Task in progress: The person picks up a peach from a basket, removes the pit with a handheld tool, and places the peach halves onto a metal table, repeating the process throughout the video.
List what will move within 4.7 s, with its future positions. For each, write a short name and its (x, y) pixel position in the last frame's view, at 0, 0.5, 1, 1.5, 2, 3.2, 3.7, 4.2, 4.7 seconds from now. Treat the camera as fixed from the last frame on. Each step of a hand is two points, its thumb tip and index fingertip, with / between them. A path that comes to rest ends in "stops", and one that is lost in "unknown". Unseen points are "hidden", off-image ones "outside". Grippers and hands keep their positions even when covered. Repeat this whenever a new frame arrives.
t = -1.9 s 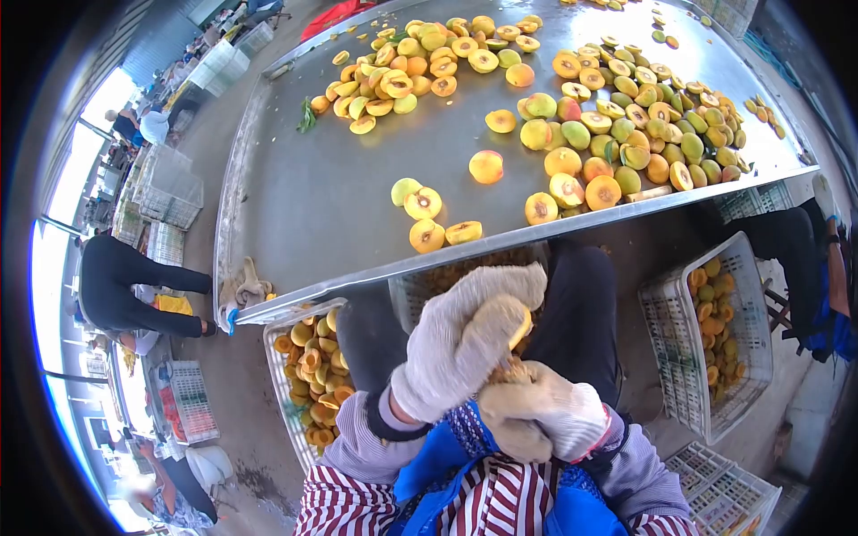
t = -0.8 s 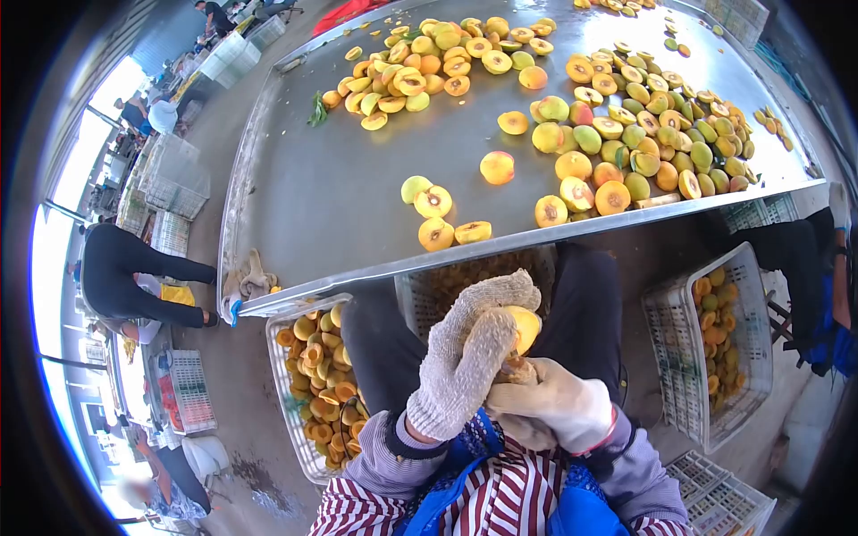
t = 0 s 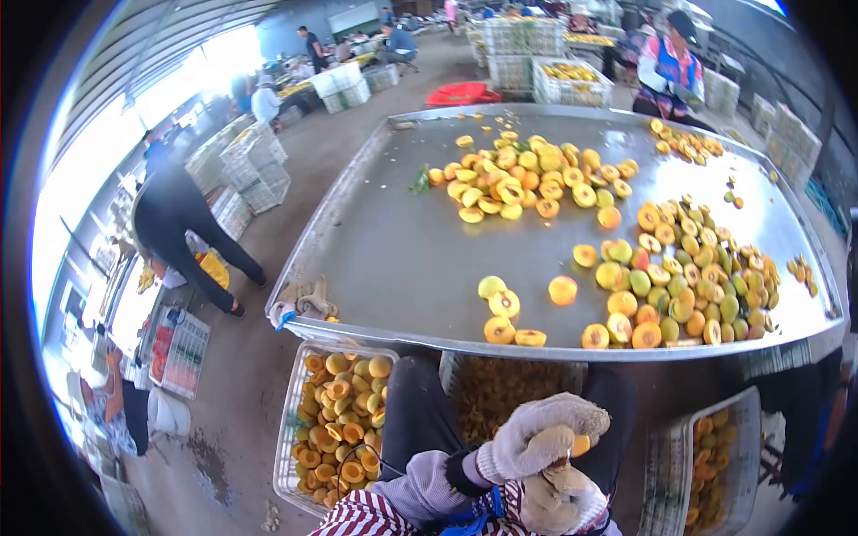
metal loop pitting tool: (558, 465) (546, 438) (548, 426) (549, 415) (549, 404) (531, 420) (557, 416) (537, 426) (538, 440)
orange peach half with red blush: (499, 330) (499, 330) (508, 338) (523, 352) (496, 367) (527, 397) (546, 400) (528, 405) (535, 416)
left hand: (568, 436)/(594, 424) (413, 358)/(406, 352) unknown
right hand: (556, 467)/(546, 491) (531, 454)/(538, 475) unknown

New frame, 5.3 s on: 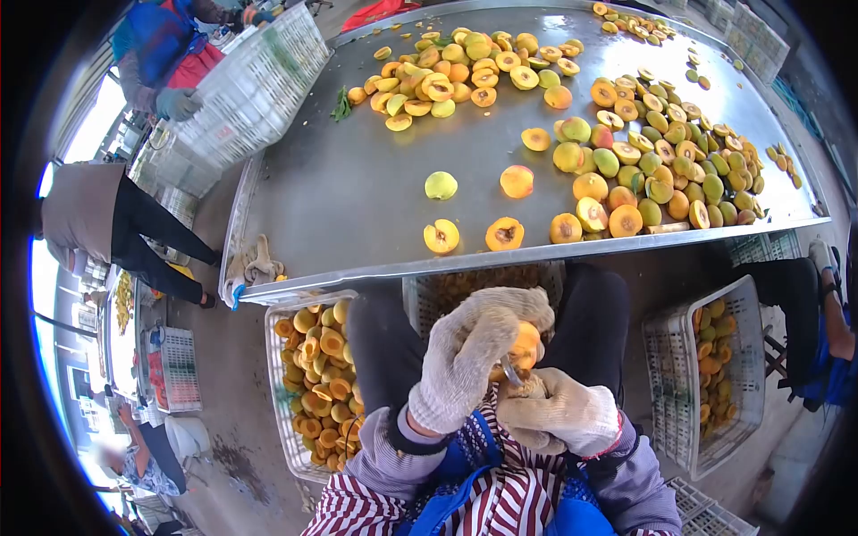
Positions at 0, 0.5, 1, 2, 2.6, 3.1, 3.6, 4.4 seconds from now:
metal loop pitting tool: (517, 378) (516, 413) (469, 375) (462, 323) (456, 330) (487, 350) (496, 355) hidden
yellow peach half: (441, 236) (441, 236) (441, 236) (386, 270) (426, 297) (463, 295) hidden hidden
left hand: (499, 328)/(514, 288) (494, 299)/(546, 300) (375, 275)/(360, 258) (376, 251)/(401, 231) (389, 279)/(423, 247) (464, 296)/(475, 254) (485, 284)/(504, 279) (525, 331)/(528, 296)
right hand: (498, 403)/(507, 417) (512, 437)/(499, 446) (464, 410)/(482, 418) (439, 354)/(460, 346) (425, 355)/(438, 341) (444, 370)/(463, 388) (468, 378)/(490, 405) (475, 410)/(484, 428)

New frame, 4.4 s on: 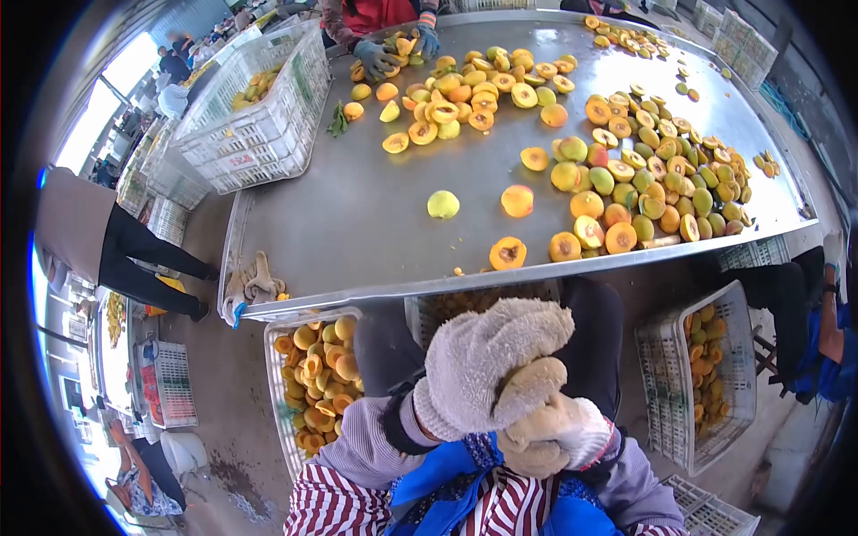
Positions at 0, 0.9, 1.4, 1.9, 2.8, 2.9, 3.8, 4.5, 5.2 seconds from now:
metal loop pitting tool: hidden (514, 406) (504, 375) (542, 350) (534, 360) (528, 362) hidden (550, 400) (517, 418)
orange peach half: (507, 253) (507, 253) (507, 253) (521, 240) (498, 326) (502, 332) (540, 360) (566, 368) (506, 337)
left hand: (550, 353)/(549, 322) (475, 338)/(527, 342) (423, 296)/(412, 280) (529, 250)/(521, 230) (486, 323)/(504, 278) (477, 319)/(506, 282) (553, 356)/(557, 305) (575, 349)/(572, 342) (471, 292)/(522, 295)
right hand: (504, 423)/(510, 439) (512, 439)/(516, 450) (494, 406)/(498, 406) (527, 371)/(537, 360) (510, 388)/(531, 375) (507, 391)/(529, 376) (523, 411)/(522, 411) (530, 419)/(534, 438) (507, 455)/(527, 460)

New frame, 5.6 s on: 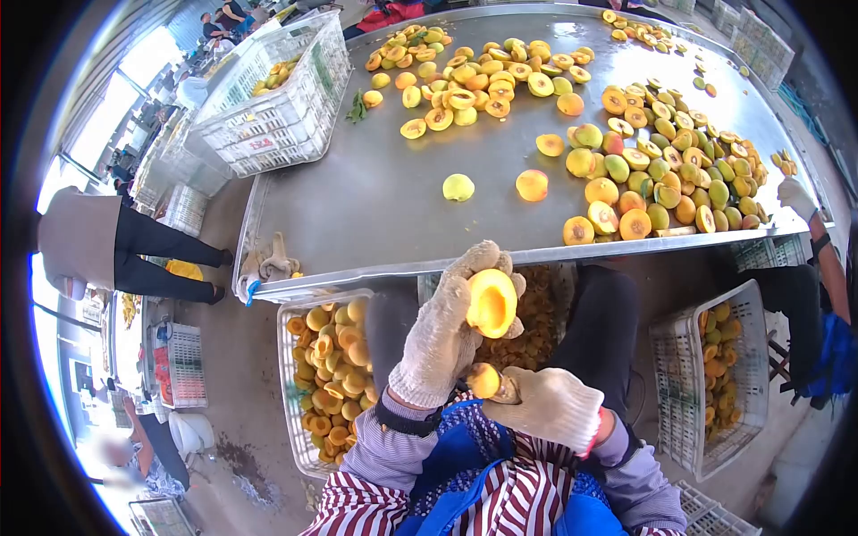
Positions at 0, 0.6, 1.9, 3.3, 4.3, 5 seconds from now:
metal loop pitting tool: (493, 386) (571, 309) (555, 328) (492, 446) (545, 298) (570, 270)
orange peach half: (491, 303) (509, 330) (483, 343) (547, 300) hidden hidden
yellow-green peach half: (459, 188) (459, 188) (459, 188) (459, 188) (459, 188) (471, 227)
left hand: (457, 281)/(495, 253) (499, 339)/(503, 292) (479, 342)/(476, 309) (535, 273)/(534, 261) (347, 323)/(340, 311) (459, 203)/(453, 183)
right hand: (486, 402)/(507, 393) (529, 341)/(534, 334) (535, 345)/(545, 319) (498, 467)/(496, 460) (533, 321)/(546, 307) (556, 283)/(558, 279)

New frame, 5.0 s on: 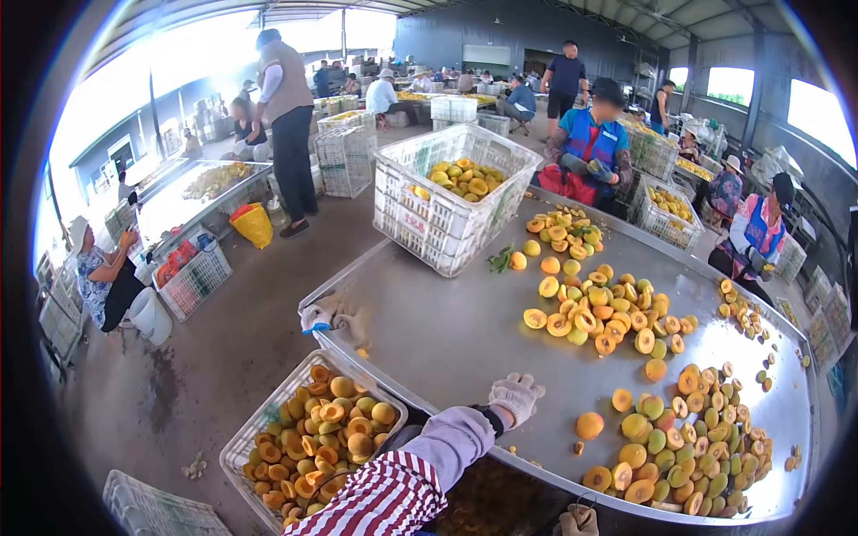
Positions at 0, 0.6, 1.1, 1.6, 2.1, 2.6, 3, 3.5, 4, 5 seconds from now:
metal loop pitting tool: (582, 508) (568, 518) (536, 530) outside outside outside outside outside outside outside
yellow-green peach half: (533, 444) (523, 486) (518, 497) (533, 525) (560, 533) (548, 528) (545, 511) (525, 529) outside outside
left hand: (533, 409)/(538, 390) (539, 490)/(547, 482) (514, 467)/(546, 474) (532, 507)/(557, 493) outside/(580, 514) (546, 514)/(565, 489) (534, 512)/(557, 478) (528, 499)/(553, 504) (533, 524)/(543, 524) outside/(554, 514)
right hand: (566, 512)/(569, 509) (560, 520)/(562, 517) outside/(514, 535) outside outside outside outside outside outside outside

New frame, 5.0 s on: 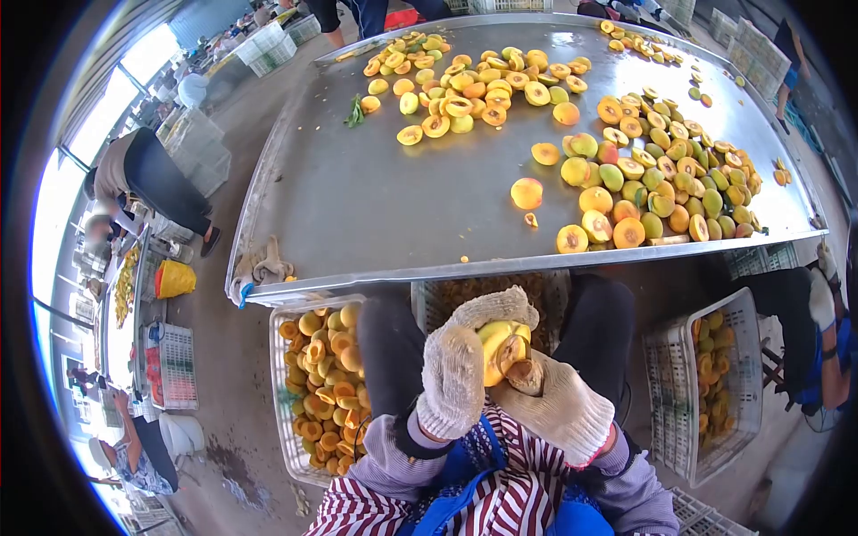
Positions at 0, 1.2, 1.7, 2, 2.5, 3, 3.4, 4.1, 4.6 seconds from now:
metal loop pitting tool: (519, 367) (549, 380) (552, 383) (540, 391) (531, 377) (496, 361) (565, 295) (657, 295) (643, 292)
yellow-green peach half: (501, 351) (558, 327) (563, 348) (566, 362) (335, 329) hidden hidden hidden hidden
handful of peach halves: (599, 224) (599, 224) (599, 224) (599, 224) (599, 224) (599, 224) (599, 224) (626, 209) (526, 219)
left hand: (470, 343)/(509, 296) (560, 327)/(564, 303) (575, 341)/(573, 314) (554, 357)/(583, 332) (304, 314)/(327, 297) (276, 376)/(272, 369) (462, 321)/(462, 293) (656, 240)/(652, 229) (581, 207)/(577, 195)
right hand: (489, 387)/(499, 372) (518, 401)/(536, 418) (537, 410)/(545, 420) (519, 453)/(504, 451) (517, 417)/(527, 417) (484, 391)/(495, 396) (541, 315)/(550, 323) (633, 298)/(631, 306) (621, 296)/(616, 305)

